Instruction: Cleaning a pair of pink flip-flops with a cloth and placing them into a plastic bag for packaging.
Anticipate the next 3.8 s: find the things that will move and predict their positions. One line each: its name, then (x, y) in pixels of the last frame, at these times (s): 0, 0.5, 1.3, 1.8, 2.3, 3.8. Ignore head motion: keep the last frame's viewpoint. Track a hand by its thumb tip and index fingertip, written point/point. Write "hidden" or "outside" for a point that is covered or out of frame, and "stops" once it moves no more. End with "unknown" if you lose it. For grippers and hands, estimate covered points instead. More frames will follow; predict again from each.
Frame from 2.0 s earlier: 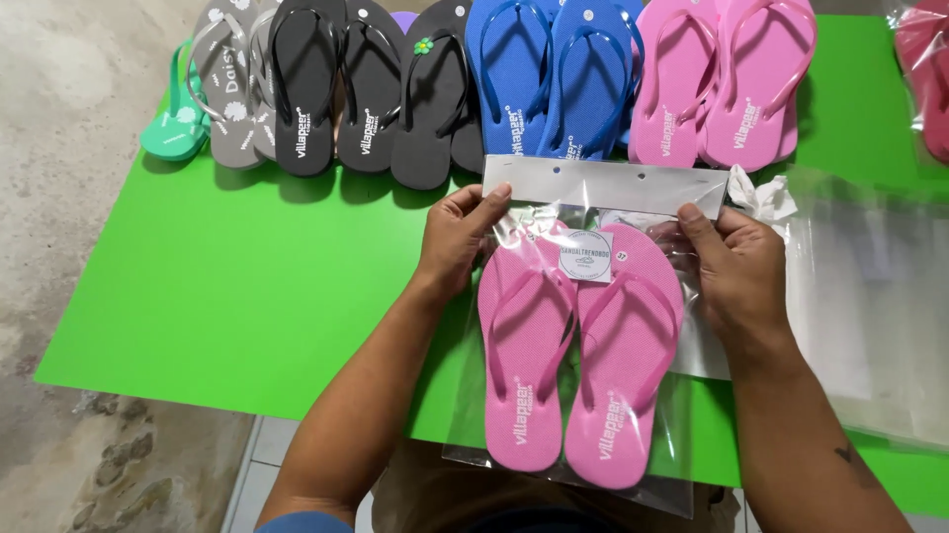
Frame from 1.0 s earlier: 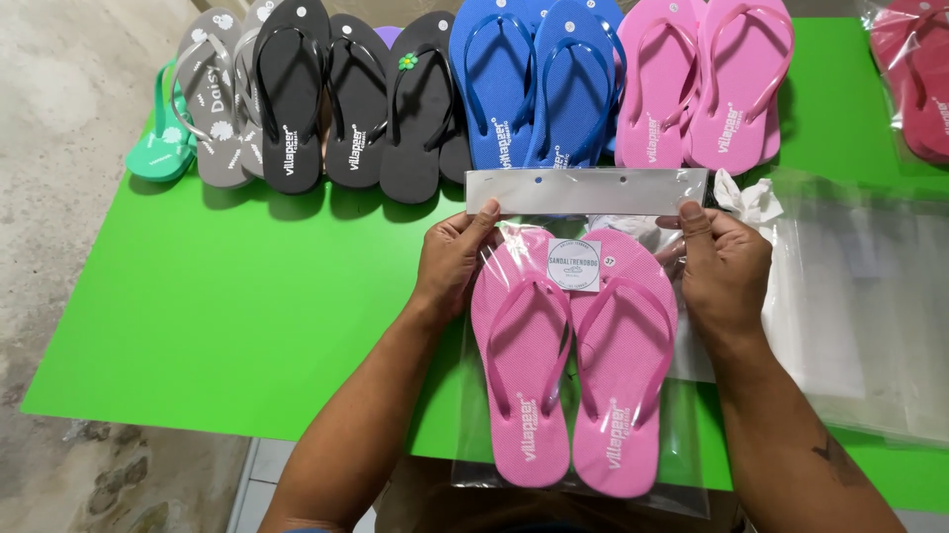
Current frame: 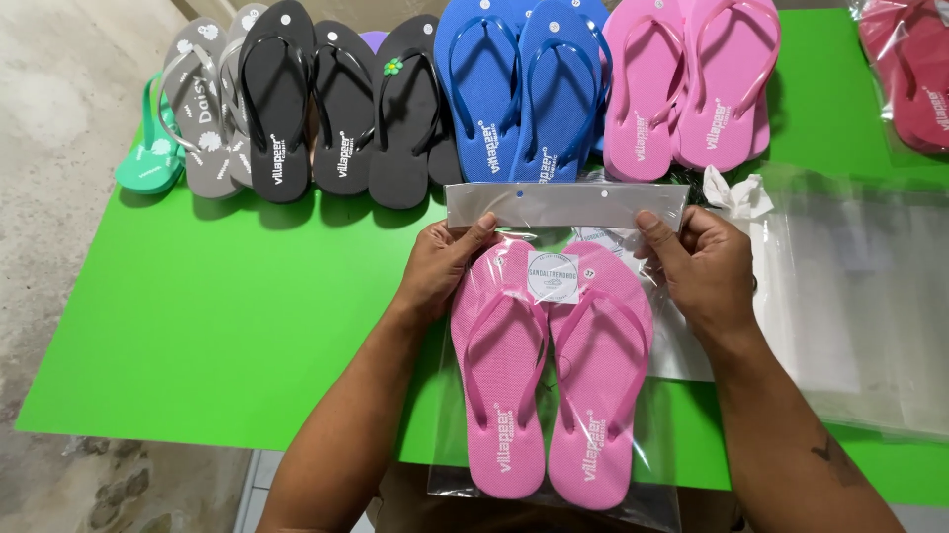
bagged pair of pink flip-flops: (552, 352) (548, 350) (576, 340) (564, 338) (541, 277) (487, 207)
left hand: (494, 222)/(495, 232) (495, 215)/(495, 227) (483, 218)/(499, 224) (487, 211)/(504, 226) (464, 191)/(472, 192) (363, 185)/(386, 176)
right hand: (646, 210)/(652, 245) (653, 203)/(648, 239) (689, 194)/(687, 224) (681, 195)/(678, 231) (668, 211)/(631, 234) (569, 260)/(572, 267)

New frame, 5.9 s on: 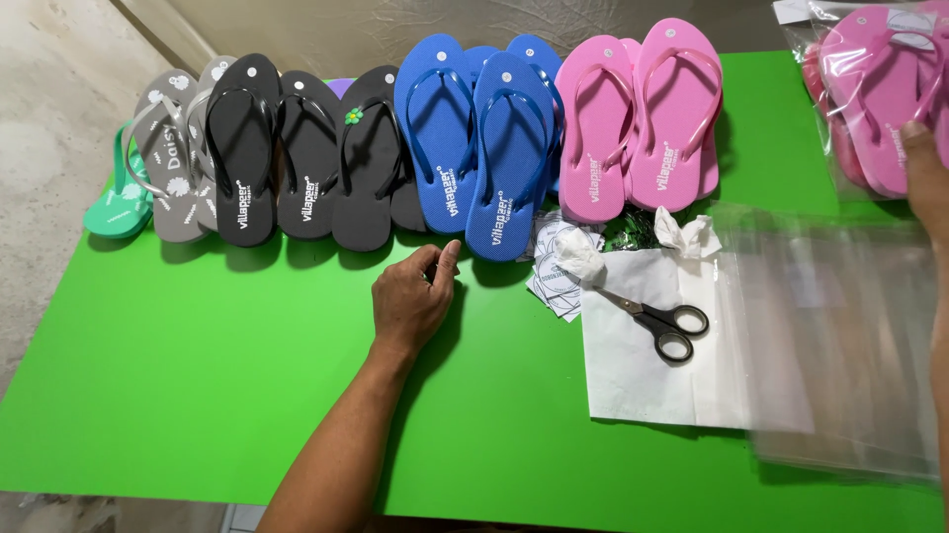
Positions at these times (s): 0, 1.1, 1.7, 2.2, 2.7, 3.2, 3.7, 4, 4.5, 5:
bagged pair of pink flip-flops: (887, 101) (789, 135) stops
pink flip-flop: (675, 114) (675, 114) (675, 114) (675, 114) (675, 114) (667, 115) (695, 80) (496, 226) (527, 340) (505, 332)
left hand: (456, 248)/(445, 281) (515, 259)/(503, 285) (535, 277)/(519, 296) (540, 282)/(524, 300) (541, 282)/(523, 298) (542, 282)/(516, 304) (539, 278)/(514, 302) (413, 221)/(469, 214) (528, 278)/(525, 299) (500, 262)/(500, 259)
right hand: (911, 116)/(919, 118) (517, 331)/(516, 317) (518, 345)/(521, 337) (612, 279)/(615, 265) (622, 274)/(626, 259) (624, 182)/(717, 153) (718, 106)/(736, 148) (576, 270)/(567, 307) (583, 281)/(591, 270) (605, 260)/(599, 260)

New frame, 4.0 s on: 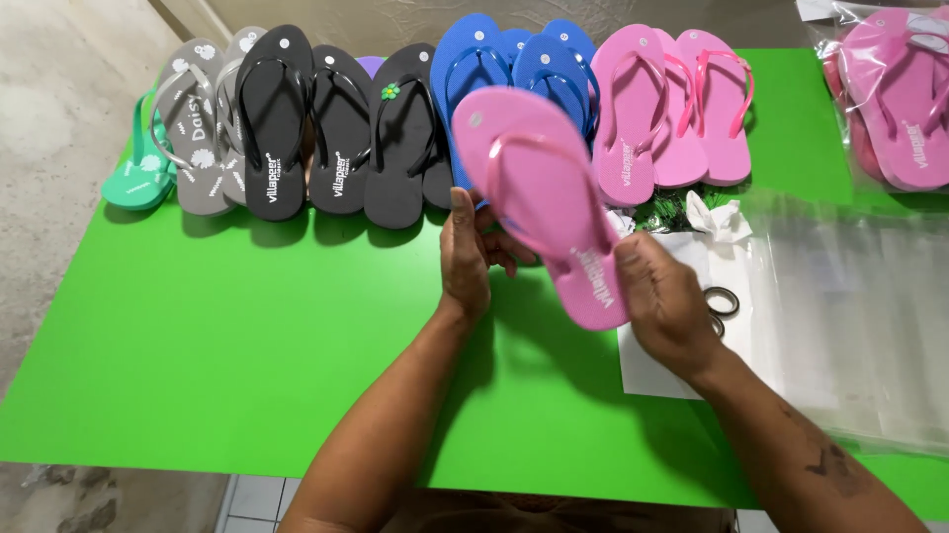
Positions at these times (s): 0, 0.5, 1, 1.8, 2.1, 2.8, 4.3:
pink flip-flop: (546, 200) (579, 309) (559, 300) (553, 298) (556, 302) (562, 329) (562, 329)
crumpled white cloth: (613, 236) (613, 236) (613, 236) (615, 233) (632, 236) (601, 259) hidden
crumpled white cloth: (718, 219) (718, 219) (718, 219) (718, 219) (718, 219) (718, 219) (634, 240)
left hand: (458, 194)/(508, 191) (574, 253)/(569, 274) (545, 237)/(544, 234) (541, 231)/(535, 229) (541, 240)/(526, 226) (585, 258)/(572, 256) (581, 261)/(565, 239)
right hand: (622, 245)/(607, 284) (629, 256)/(634, 247) (650, 237)/(642, 238) (623, 249)/(635, 246) (646, 242)/(644, 212) (597, 268)/(604, 249) (638, 253)/(660, 225)

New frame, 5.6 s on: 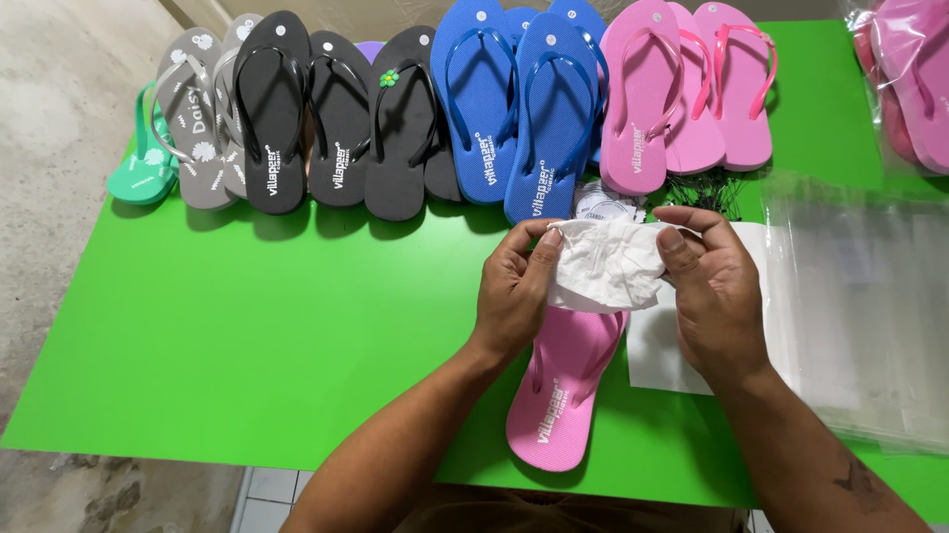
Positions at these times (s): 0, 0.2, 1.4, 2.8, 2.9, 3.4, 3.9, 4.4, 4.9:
crumpled white cloth: (605, 265) (604, 263) (621, 255) (614, 273) (613, 278) (606, 287) (611, 286) (617, 280) (660, 248)
left hand: (552, 231)/(572, 228) (555, 233)/(572, 225) (552, 245)/(554, 213) (577, 236)/(597, 268) (622, 271)/(606, 257) (608, 261)/(604, 256) (599, 258)/(588, 235) (594, 253)/(598, 247) (576, 238)/(568, 237)
right hand: (668, 237)/(663, 215) (613, 269)/(629, 221) (697, 226)/(693, 242) (625, 252)/(617, 258) (619, 261)/(614, 266) (609, 275)/(596, 268) (602, 285)/(591, 266) (604, 288)/(604, 279) (647, 246)/(649, 246)

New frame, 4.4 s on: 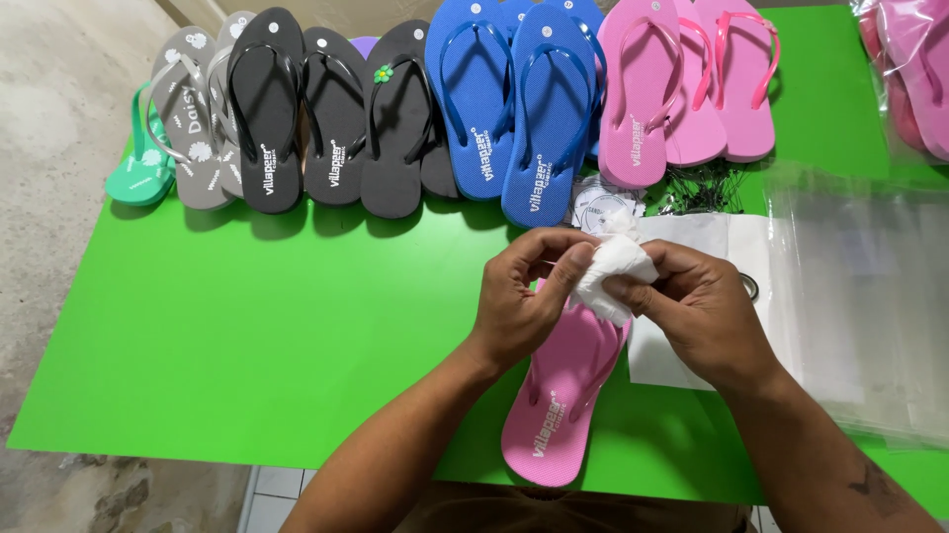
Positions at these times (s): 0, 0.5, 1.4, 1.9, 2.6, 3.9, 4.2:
pink flip-flop: (564, 367) (564, 367) (571, 296) (611, 344) (599, 343) (539, 273) (553, 284)
crumpled white cloth: (614, 275) (658, 242) (685, 233) (640, 265) (680, 247) (608, 290) (635, 264)
left hand: (590, 249)/(594, 242) (572, 234)/(565, 233) (566, 234)/(565, 238) (604, 277)/(610, 264) (576, 284)/(591, 306) (504, 225)/(528, 229) (510, 232)/(534, 238)
right hand: (601, 285)/(601, 275) (644, 241)/(647, 241) (669, 230)/(683, 223) (632, 258)/(627, 247) (668, 237)/(663, 233) (606, 284)/(596, 274) (634, 261)/(630, 247)

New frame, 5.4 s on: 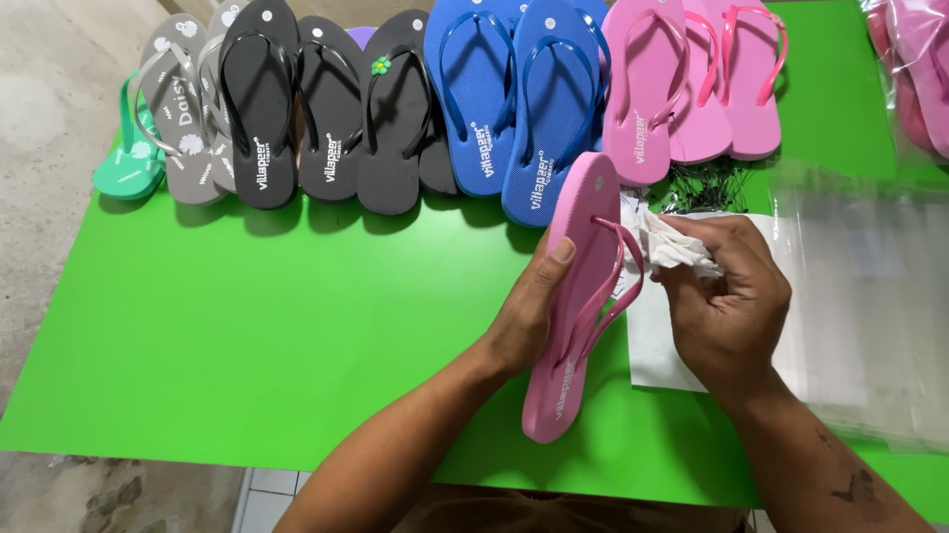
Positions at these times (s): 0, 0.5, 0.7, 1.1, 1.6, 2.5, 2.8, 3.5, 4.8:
pink flip-flop: (578, 296) (566, 300) (555, 289) (576, 293) (573, 295) (557, 282) (565, 289) (595, 350) (565, 321)
crumpled white cloth: (676, 246) (616, 302) (589, 320) (648, 261) (606, 303) (639, 295) (672, 241) (683, 245) (658, 245)
left hand: (565, 243)/(597, 211) (571, 239)/(574, 183) (546, 229)/(546, 184) (579, 248)/(567, 186) (582, 244)/(575, 183) (503, 218)/(551, 246) (550, 228)/(583, 225) (653, 325)/(658, 275) (606, 278)/(608, 261)
right hand: (656, 247)/(665, 220) (611, 302)/(602, 278) (594, 329)/(572, 300) (629, 269)/(616, 266) (606, 306)/(589, 284) (638, 296)/(625, 277) (666, 244)/(659, 227) (671, 235)/(671, 218) (661, 235)/(651, 235)

